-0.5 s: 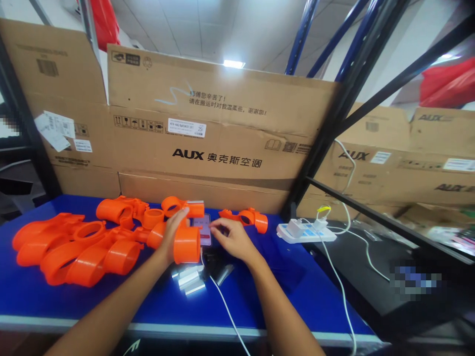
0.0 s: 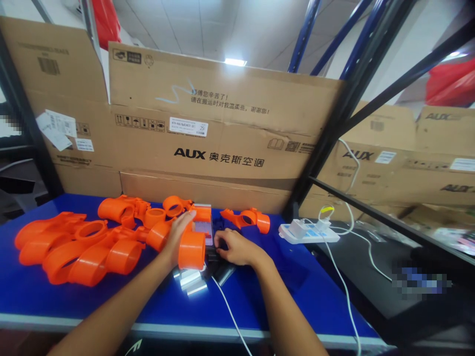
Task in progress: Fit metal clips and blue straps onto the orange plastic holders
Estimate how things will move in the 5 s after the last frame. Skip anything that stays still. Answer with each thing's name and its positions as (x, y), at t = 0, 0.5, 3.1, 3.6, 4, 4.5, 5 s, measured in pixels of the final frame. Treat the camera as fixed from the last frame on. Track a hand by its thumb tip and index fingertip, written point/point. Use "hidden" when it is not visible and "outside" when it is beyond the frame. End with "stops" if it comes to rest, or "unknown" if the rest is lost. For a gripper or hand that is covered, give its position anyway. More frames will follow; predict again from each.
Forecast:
orange plastic holder: hidden hidden (201, 256) (204, 259) (204, 260) (204, 262) (202, 267)
black plastic clip: hidden (224, 212) (204, 218) (204, 220) (204, 221) (205, 222) (210, 220)
right hand: (221, 250)/(218, 247) (229, 218)/(235, 220) (226, 220)/(224, 216) (216, 227)/(220, 231) (215, 228)/(220, 235) (214, 232)/(221, 236) (223, 216)/(214, 211)

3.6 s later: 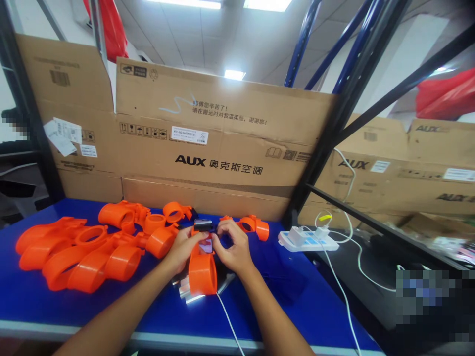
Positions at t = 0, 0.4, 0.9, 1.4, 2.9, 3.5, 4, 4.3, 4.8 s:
orange plastic holder: (203, 266) (203, 266) (203, 269) (201, 274) (200, 275) (196, 268) (193, 268) (200, 267) (199, 259)
blue strap: hidden hidden hidden hidden hidden hidden hidden (230, 235) (212, 220)
left hand: (210, 232)/(207, 231) (211, 233)/(206, 233) (212, 235)/(209, 233) (213, 237)/(209, 221) (213, 237)/(211, 226) (201, 224)/(210, 223) (200, 223)/(213, 223) (202, 223)/(213, 222) (196, 219)/(211, 220)
right hand: (215, 233)/(219, 238) (214, 235)/(219, 241) (213, 238)/(220, 243) (222, 223)/(214, 218) (211, 230)/(221, 234) (254, 226)/(256, 222) (258, 225)/(255, 225) (232, 220)/(231, 220) (214, 232)/(211, 215)

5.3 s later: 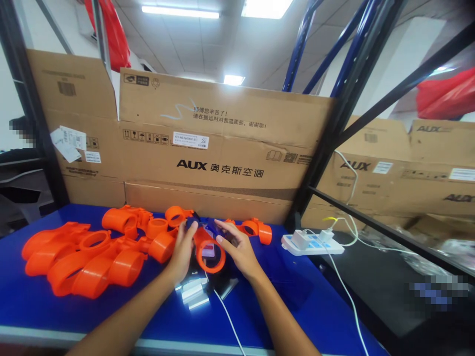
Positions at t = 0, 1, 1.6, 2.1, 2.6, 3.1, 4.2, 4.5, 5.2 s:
orange plastic holder: (208, 249) (213, 247) (204, 234) (204, 234) (204, 235) (208, 227) (214, 230) (217, 229) (209, 232)
blue strap: (210, 227) (210, 229) (214, 239) (214, 238) (213, 239) (220, 231) hidden hidden hidden
left hand: (198, 223)/(196, 218) (203, 226)/(200, 219) (202, 229)/(197, 214) (203, 228)/(196, 217) (202, 228)/(195, 219) (205, 230)/(200, 213) (203, 229)/(205, 217) (205, 234)/(204, 216) (155, 232)/(162, 215)
right hand: (217, 236)/(216, 220) (217, 236)/(215, 223) (210, 248)/(214, 223) (211, 247)/(215, 223) (211, 246)/(215, 223) (217, 239)/(225, 216) (219, 235)/(219, 215) (226, 229)/(223, 214) (217, 232)/(214, 218)

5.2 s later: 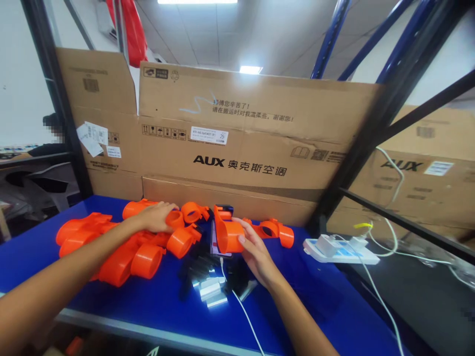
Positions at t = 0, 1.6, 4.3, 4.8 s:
orange plastic holder: (228, 232) hidden (167, 220) (167, 220)
orange plastic holder: (173, 219) (191, 183) (210, 249) (210, 249)
left hand: (172, 228)/(178, 211) (195, 190)/(187, 167) (211, 215)/(205, 223) (212, 215)/(205, 223)

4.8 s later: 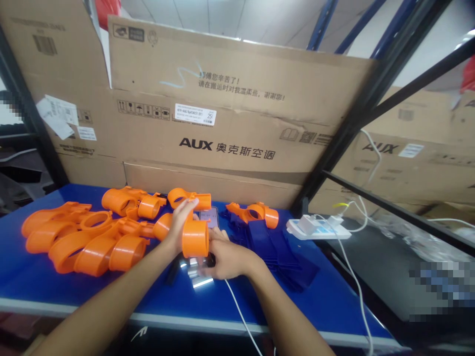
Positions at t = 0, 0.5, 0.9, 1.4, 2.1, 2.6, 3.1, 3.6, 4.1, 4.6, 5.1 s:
orange plastic holder: (195, 232) (195, 233) (201, 237) (201, 240) (199, 239) (205, 244) (202, 239) (207, 241) (212, 247) (205, 243) (199, 236)
thin metal clip: hidden hidden (232, 202) (229, 204) (228, 207) (225, 208) (222, 205) (219, 205) (218, 209) (214, 206) (206, 200)
left hand: (198, 199)/(191, 208) (198, 200)/(192, 208) (206, 205)/(201, 210) (208, 207)/(204, 211) (205, 207)/(203, 212) (211, 211)/(210, 212) (208, 208)/(206, 211) (211, 211)/(213, 213) (216, 216)/(215, 225) (212, 212)/(211, 215) (202, 204)/(200, 212)
right hand: (201, 274)/(203, 263) (213, 242)/(212, 245) (234, 203)/(232, 205) (231, 205)/(230, 207) (227, 209)/(227, 212) (225, 209)/(224, 207) (230, 206)/(229, 208) (231, 208)/(229, 214) (229, 214)/(227, 216) (227, 213)/(223, 211) (222, 237)/(222, 238)

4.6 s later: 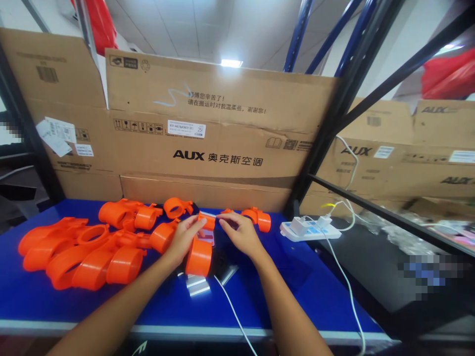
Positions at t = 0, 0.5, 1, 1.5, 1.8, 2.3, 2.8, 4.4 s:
black plastic clip: hidden hidden (218, 250) (217, 218) (213, 218) (212, 219) (204, 213) hidden
left hand: (206, 219)/(206, 223) (196, 212)/(195, 220) (199, 215)/(198, 219) (204, 219)/(204, 222) (207, 221)/(208, 220) (209, 222)/(210, 220) (201, 214)/(200, 221) unknown
right hand: (220, 220)/(217, 218) (217, 244)/(218, 245) (216, 255)/(218, 252) (217, 224)/(215, 215) (218, 223)/(214, 214) (216, 225)/(212, 217) (228, 221)/(226, 220) (223, 227)/(220, 221)

